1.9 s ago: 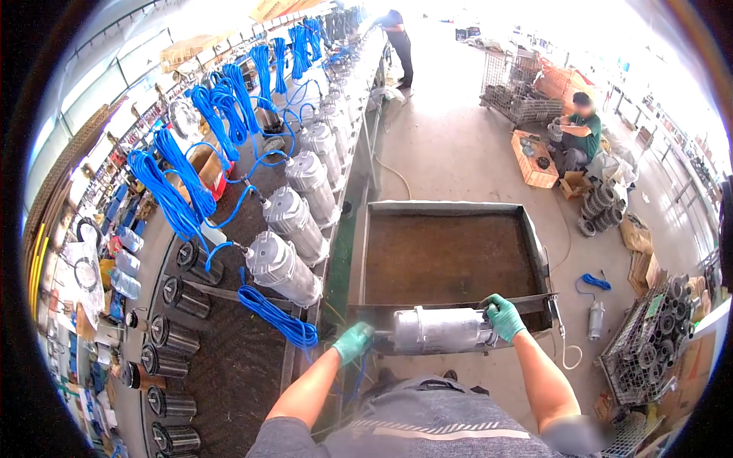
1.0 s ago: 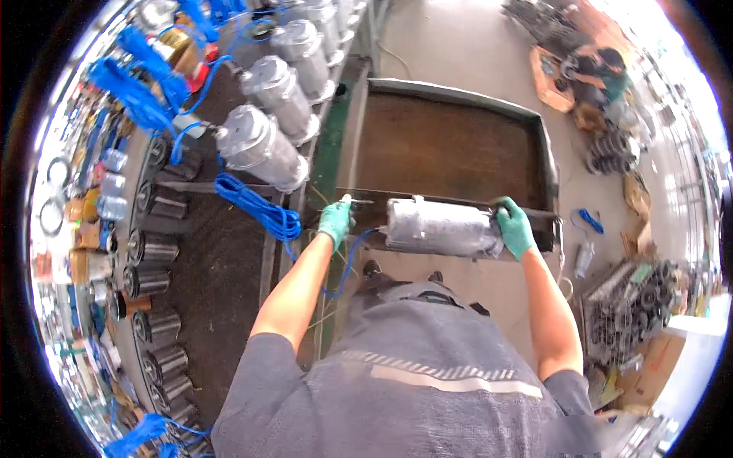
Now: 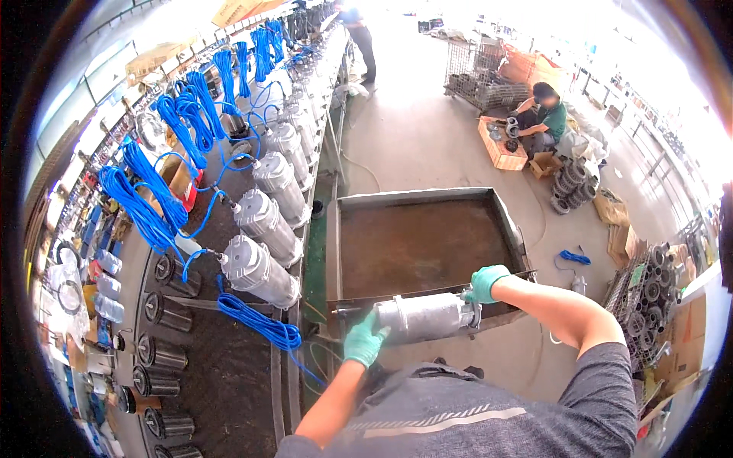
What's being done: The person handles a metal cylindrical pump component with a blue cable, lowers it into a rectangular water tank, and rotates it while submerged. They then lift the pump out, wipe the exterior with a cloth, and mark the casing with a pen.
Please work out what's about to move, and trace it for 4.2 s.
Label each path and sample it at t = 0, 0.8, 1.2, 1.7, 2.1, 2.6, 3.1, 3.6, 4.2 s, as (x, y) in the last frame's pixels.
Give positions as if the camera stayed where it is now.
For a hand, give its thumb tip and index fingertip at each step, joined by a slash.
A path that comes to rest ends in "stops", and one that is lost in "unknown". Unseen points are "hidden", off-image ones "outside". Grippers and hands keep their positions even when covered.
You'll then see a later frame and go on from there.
silver cylindrical pump: (424, 318) (426, 318) (426, 316) (425, 318) (423, 316) (421, 318) (420, 319) (415, 318) (439, 314)
left hand: (386, 329)/(374, 305) (389, 330)/(374, 306) (390, 329)/(374, 305) (388, 330)/(373, 307) (386, 330)/(373, 307) (384, 330)/(372, 307) (381, 331)/(370, 308) (376, 328)/(364, 306) (282, 317)/(263, 332)
right hand: (466, 297)/(477, 284) (476, 301)/(480, 291) (481, 295)/(469, 295) (484, 293)/(480, 287) (482, 293)/(481, 286) (469, 296)/(468, 287) (485, 278)/(482, 269) (540, 291)/(539, 292) (509, 294)/(507, 296)

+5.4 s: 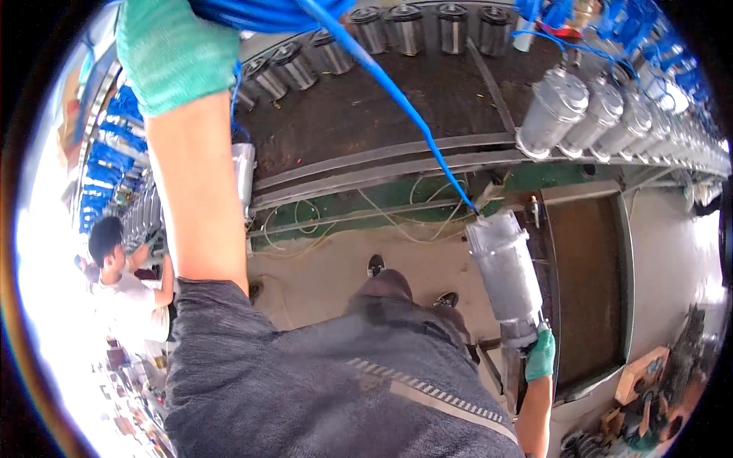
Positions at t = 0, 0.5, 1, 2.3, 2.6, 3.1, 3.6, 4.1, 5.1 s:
silver cylindrical pump: (505, 275) (336, 173) (290, 158) (274, 152) stops
coiled blue cable: (269, 11) (143, 119) (134, 135) (215, 18) (233, 24) (236, 27) (244, 23) stops
right hand: (542, 323)/(528, 320) (363, 203)/(353, 208) (294, 186)/(293, 192) (475, 313)/(468, 321) (474, 322)/(464, 325) (456, 330)/(451, 332) (445, 354)/(444, 353) (460, 365)/(455, 363) (479, 352)/(475, 352)

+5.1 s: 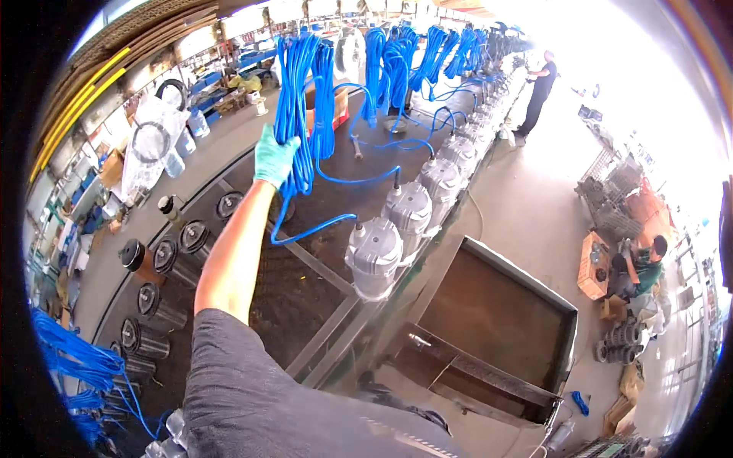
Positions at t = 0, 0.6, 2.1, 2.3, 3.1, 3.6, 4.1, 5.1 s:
silver cylindrical pump: (374, 256) (374, 256) (427, 369) (460, 384) (462, 381) (447, 372) (433, 364) (459, 375)
coiled blue cable: (293, 114) (248, 209) (300, 275) stops
left hand: (296, 141)/(283, 131) (263, 243)/(251, 223) (396, 311)/(401, 343) (422, 338)/(423, 355) (420, 358)/(413, 356) (433, 369)/(438, 344) (428, 365)/(435, 340) (436, 368)/(441, 343)
right hand: (473, 426)/(471, 428) (481, 445)/(476, 449) (480, 378)/(465, 377) (508, 395)/(500, 397) (520, 387)/(510, 394) (530, 432)/(542, 430) (538, 417)/(545, 417) (520, 403)/(518, 397)

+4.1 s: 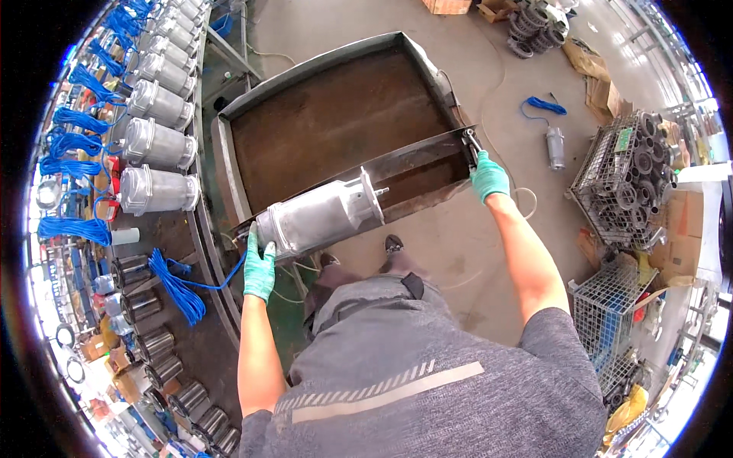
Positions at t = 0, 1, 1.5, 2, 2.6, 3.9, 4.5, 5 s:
left hand: (272, 244)/(255, 222) (280, 239)/(261, 217) stops
right hand: (471, 167)/(481, 161) (378, 194)/(368, 189) (371, 187)/(376, 181) (381, 189)/(382, 183) (364, 190)/(374, 175) (368, 185)/(366, 175) (364, 198)/(349, 190) (353, 193)/(366, 178)

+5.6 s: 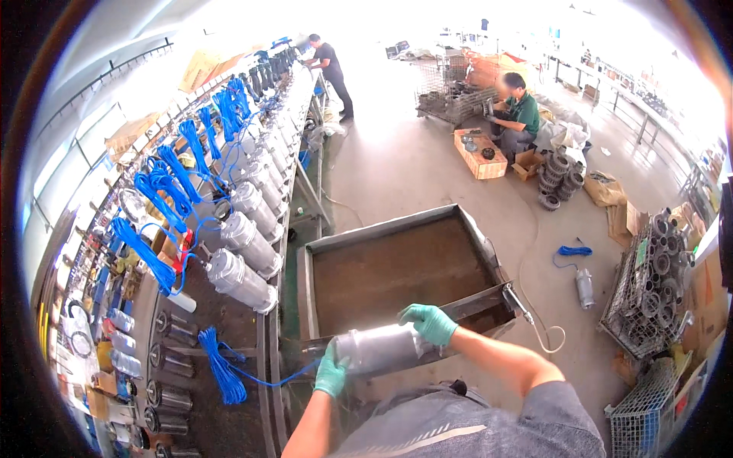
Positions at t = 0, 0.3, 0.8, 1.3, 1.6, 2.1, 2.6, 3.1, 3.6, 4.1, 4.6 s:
metal air nozzle with hose: (518, 303) (518, 303) (518, 303) (518, 303) (518, 303) (518, 303) (514, 303) (499, 296) (427, 322) stops
right hand: (414, 326)/(402, 324) (412, 321)/(408, 318) (423, 335)/(425, 326) (417, 327)/(406, 315) (421, 317)/(411, 312) (436, 309)/(434, 300) (518, 321)/(530, 317) (489, 298)/(493, 291) (429, 326)/(432, 320) (426, 332)/(431, 321) (424, 330)/(431, 320)

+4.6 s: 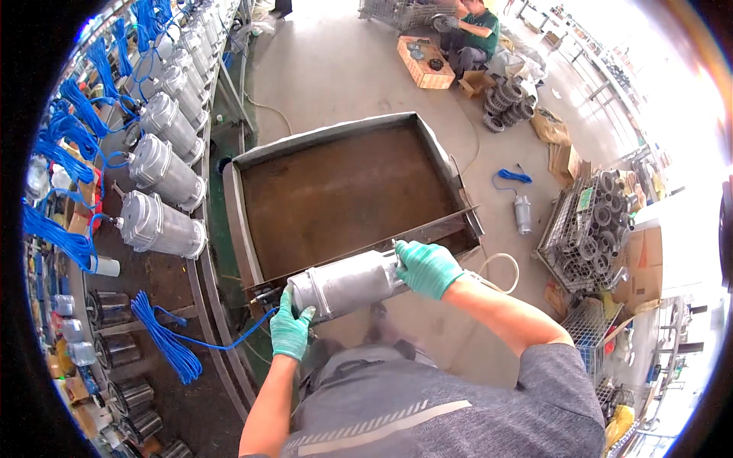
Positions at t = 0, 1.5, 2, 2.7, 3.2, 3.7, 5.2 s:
silver cylindrical pump: (345, 285) (345, 286) (343, 285) (349, 284) (354, 281) stops
pneumatic screwdriver: (265, 297) (265, 297) (265, 297) (270, 303) (268, 294) (277, 304) (285, 302)
metal air nozzle with hose: (400, 261) (424, 252) (467, 216) (477, 234) stops
left hand: (312, 312)/(288, 283) (305, 312)/(284, 286) (301, 312)/(281, 284) (275, 302)/(261, 292) (272, 297)/(266, 290) (283, 301)/(282, 300) (291, 306)/(285, 291)
right hand: (398, 267)/(404, 255) (427, 259)/(430, 246) (467, 217)/(471, 215) (399, 272)/(398, 241) (401, 252)/(400, 240) stops

